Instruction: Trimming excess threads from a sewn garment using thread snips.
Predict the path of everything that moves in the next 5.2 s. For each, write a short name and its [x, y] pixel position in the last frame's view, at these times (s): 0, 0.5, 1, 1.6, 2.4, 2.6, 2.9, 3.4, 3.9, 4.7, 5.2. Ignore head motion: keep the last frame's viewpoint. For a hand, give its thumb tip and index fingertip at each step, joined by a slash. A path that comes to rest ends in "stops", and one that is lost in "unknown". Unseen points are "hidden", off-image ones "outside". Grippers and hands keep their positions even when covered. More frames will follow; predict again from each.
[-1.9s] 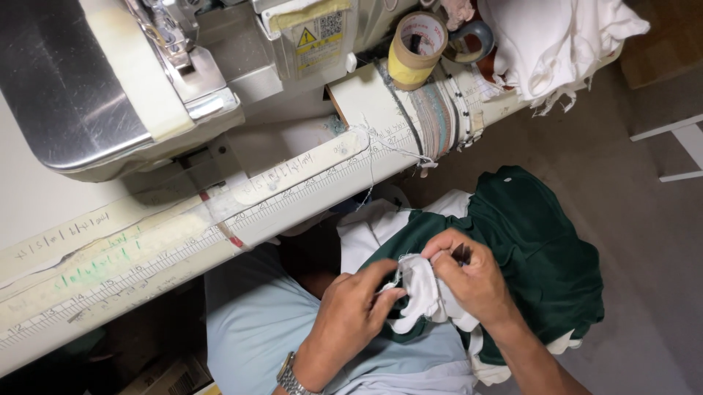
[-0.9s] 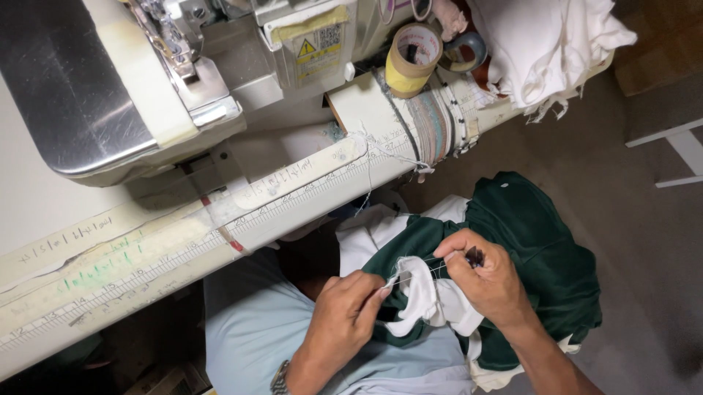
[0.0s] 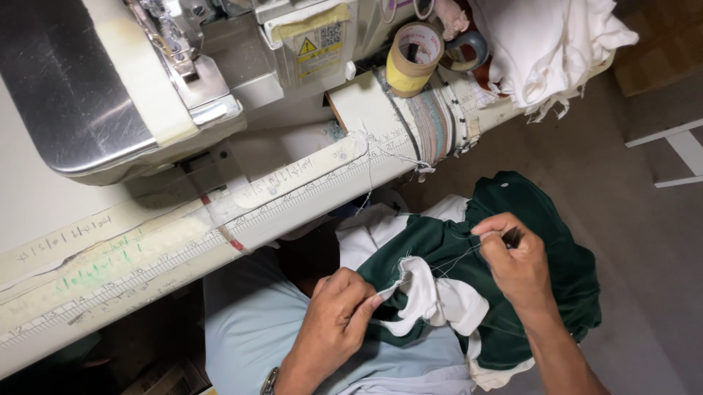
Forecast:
green and white garment: [423, 276] [423, 275] [423, 277] [415, 279] [425, 270] [421, 263] [412, 263] [424, 266] [427, 269] [415, 263] [417, 263]
blue-handled thread snips: [512, 237] [492, 306] [518, 271] [542, 239] [462, 295] [514, 291] [492, 294] [497, 292] [502, 280] [450, 307] [447, 305]
left hand: [378, 296]/[374, 304] [367, 269]/[368, 275] [370, 271]/[369, 277] [338, 282]/[338, 293] [391, 283]/[390, 286] [351, 293]/[355, 286] [368, 290]/[356, 258] [422, 292]/[423, 296] [416, 271]/[421, 278] stops
right hand: [487, 240]/[473, 238] [468, 320]/[469, 336] [459, 295]/[452, 307] [567, 199]/[551, 213] [438, 288]/[441, 275] [487, 277]/[490, 261] [463, 285]/[466, 273] [464, 292]/[454, 291] [510, 250]/[494, 238] [437, 299]/[426, 295] [434, 297]/[426, 298]

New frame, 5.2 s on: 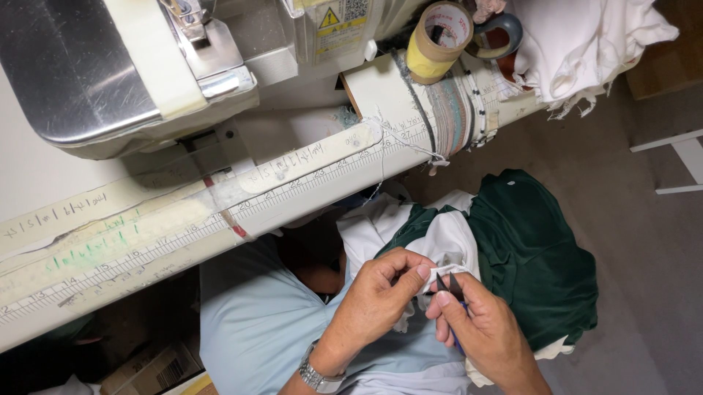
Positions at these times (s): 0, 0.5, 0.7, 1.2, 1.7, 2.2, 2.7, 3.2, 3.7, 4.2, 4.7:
blue-handled thread snips: [454, 303] [445, 286] [447, 282] [452, 297] [453, 295] [454, 296] [454, 293] [453, 291] [599, 269] [485, 269] [458, 306]
left hand: [427, 266]/[435, 279] [429, 270]/[433, 279] [428, 269]/[432, 278] [426, 263]/[434, 275] [425, 266]/[430, 277] [426, 266]/[430, 277] [428, 269]/[432, 277] [429, 270]/[430, 280] [422, 273]/[426, 268] [426, 281]/[424, 278] [413, 266]/[418, 268]
right hand: [442, 294]/[432, 295] [438, 290]/[441, 294] [438, 289]/[441, 300] [436, 293]/[443, 309] [437, 291]/[443, 309] [437, 292]/[446, 309] [436, 290]/[444, 307] [436, 287]/[441, 306] [600, 235]/[583, 237] [454, 274]/[451, 265] [448, 290]/[433, 289]

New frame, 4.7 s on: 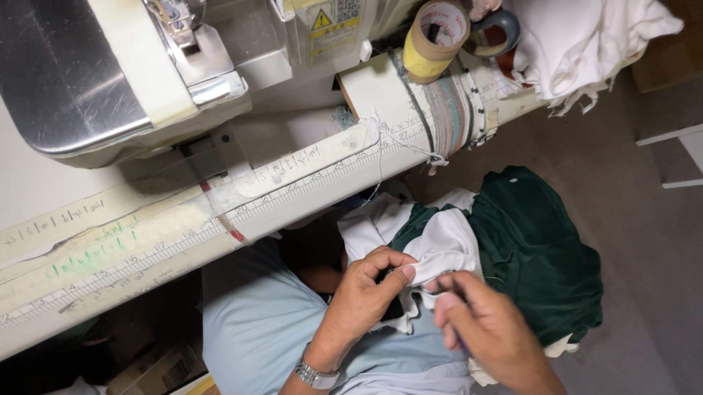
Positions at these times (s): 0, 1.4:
blue-handled thread snips: [457, 307] [439, 293]
right hand: [447, 291]/[432, 290] [422, 287]/[421, 303]

